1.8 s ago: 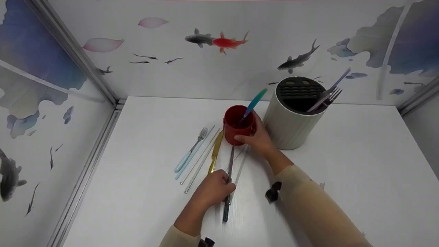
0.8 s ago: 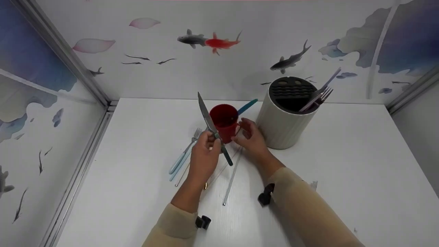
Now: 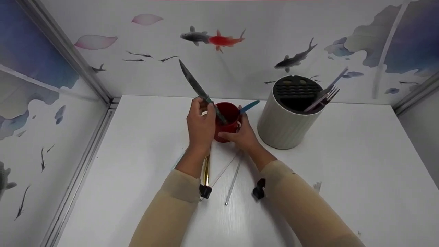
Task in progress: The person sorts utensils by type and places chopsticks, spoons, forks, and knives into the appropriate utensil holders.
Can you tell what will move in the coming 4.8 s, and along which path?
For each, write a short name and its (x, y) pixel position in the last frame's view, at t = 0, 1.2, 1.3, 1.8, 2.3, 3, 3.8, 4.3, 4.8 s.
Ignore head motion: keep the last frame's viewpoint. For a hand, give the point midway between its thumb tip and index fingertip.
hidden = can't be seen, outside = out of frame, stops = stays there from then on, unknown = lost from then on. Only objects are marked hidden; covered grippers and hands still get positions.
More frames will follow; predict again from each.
dark-handled steel knife: (204, 94) (225, 108) (224, 108) (243, 101) stops
pale green chopstick: (235, 177) (235, 177) (235, 177) (235, 177) (235, 177) (235, 177) (235, 177) (235, 177) (239, 168)
small red bucket cup: (226, 123) (238, 126) stops
left hand: (215, 104) (231, 117) (230, 118) (229, 118) (229, 119) (228, 119) (225, 132) (238, 153) (241, 171)
right hand: (231, 121) (242, 126) (241, 126) (242, 126) (242, 126) (243, 129) (293, 140) (322, 116) (315, 113)

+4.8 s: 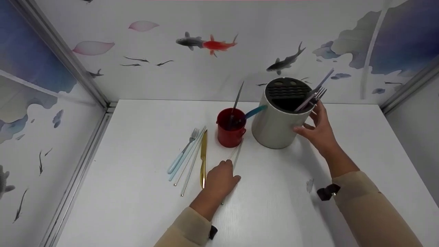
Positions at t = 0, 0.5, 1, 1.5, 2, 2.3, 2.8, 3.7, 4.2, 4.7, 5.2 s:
pale green chopstick: (234, 167) (234, 170) (238, 169) (246, 160) (249, 136) (251, 110) (266, 76) (281, 78) (279, 87) (275, 92) (268, 90)
left hand: (237, 171) (234, 177) (237, 175) (247, 165) (254, 139) (256, 120) (273, 91) (286, 93) (284, 102) (281, 103) (275, 111)
right hand: (306, 113) (301, 112) (301, 112) (301, 113) (299, 118) (296, 125) (294, 129) stops

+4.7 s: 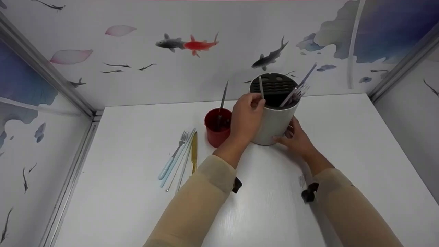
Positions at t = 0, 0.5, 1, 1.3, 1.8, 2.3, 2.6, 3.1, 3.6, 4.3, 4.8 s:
white chopstick: (210, 169) (210, 169) (210, 169) (213, 166) (216, 163) (219, 161) (218, 161) (220, 159) (223, 162) (228, 141) (223, 131)
left hand: (267, 100) (262, 109) (255, 145) (244, 154) (231, 156) (221, 161) (218, 166) (217, 166) (221, 167) (233, 147) (228, 126)

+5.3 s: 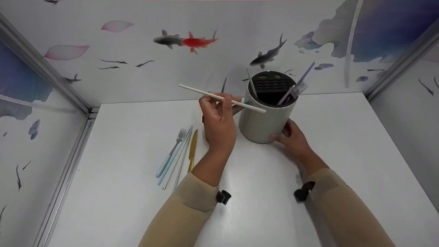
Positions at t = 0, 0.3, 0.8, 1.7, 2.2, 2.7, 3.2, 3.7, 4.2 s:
white chopstick: (223, 99) (230, 87) (253, 82) stops
left hand: (229, 97) (239, 86) (259, 86) (261, 95) (258, 98) (258, 105) (246, 111) (227, 119) (206, 131)
right hand: (280, 126) (280, 126) (280, 126) (280, 127) (279, 126) (279, 126) (285, 128) (261, 138) (237, 132)

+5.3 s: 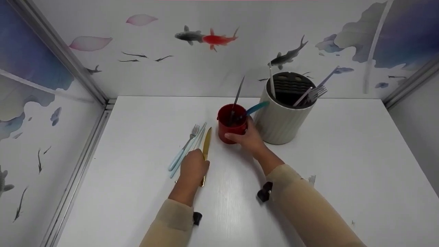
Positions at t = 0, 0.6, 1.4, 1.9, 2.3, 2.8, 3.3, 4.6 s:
gold knife: (205, 156) (206, 157) (206, 157) (205, 152) (205, 148) (207, 135) (204, 115) (223, 112)
left hand: (209, 161) (210, 162) (211, 165) (210, 163) (209, 158) (213, 143) (214, 117) (228, 117)

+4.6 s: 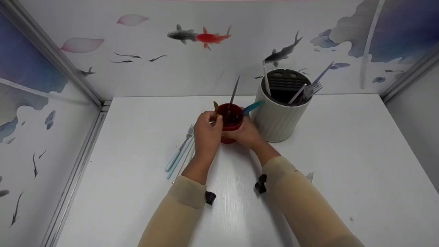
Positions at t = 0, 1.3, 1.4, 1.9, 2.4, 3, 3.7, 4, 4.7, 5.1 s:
gold knife: (218, 111) (223, 103) stops
pale green chopstick: (196, 140) (196, 140) (196, 140) (196, 140) (196, 140) (196, 140) (198, 151) (200, 150) (199, 155) (196, 162)
left hand: (223, 117) (219, 119) (220, 119) (218, 125) (198, 126) (198, 148) (199, 153) (200, 156) (201, 160) (203, 154)
right hand: (229, 121) (230, 121) (230, 121) (230, 121) (230, 121) (231, 121) (230, 121) (231, 121) (237, 129) (252, 137)

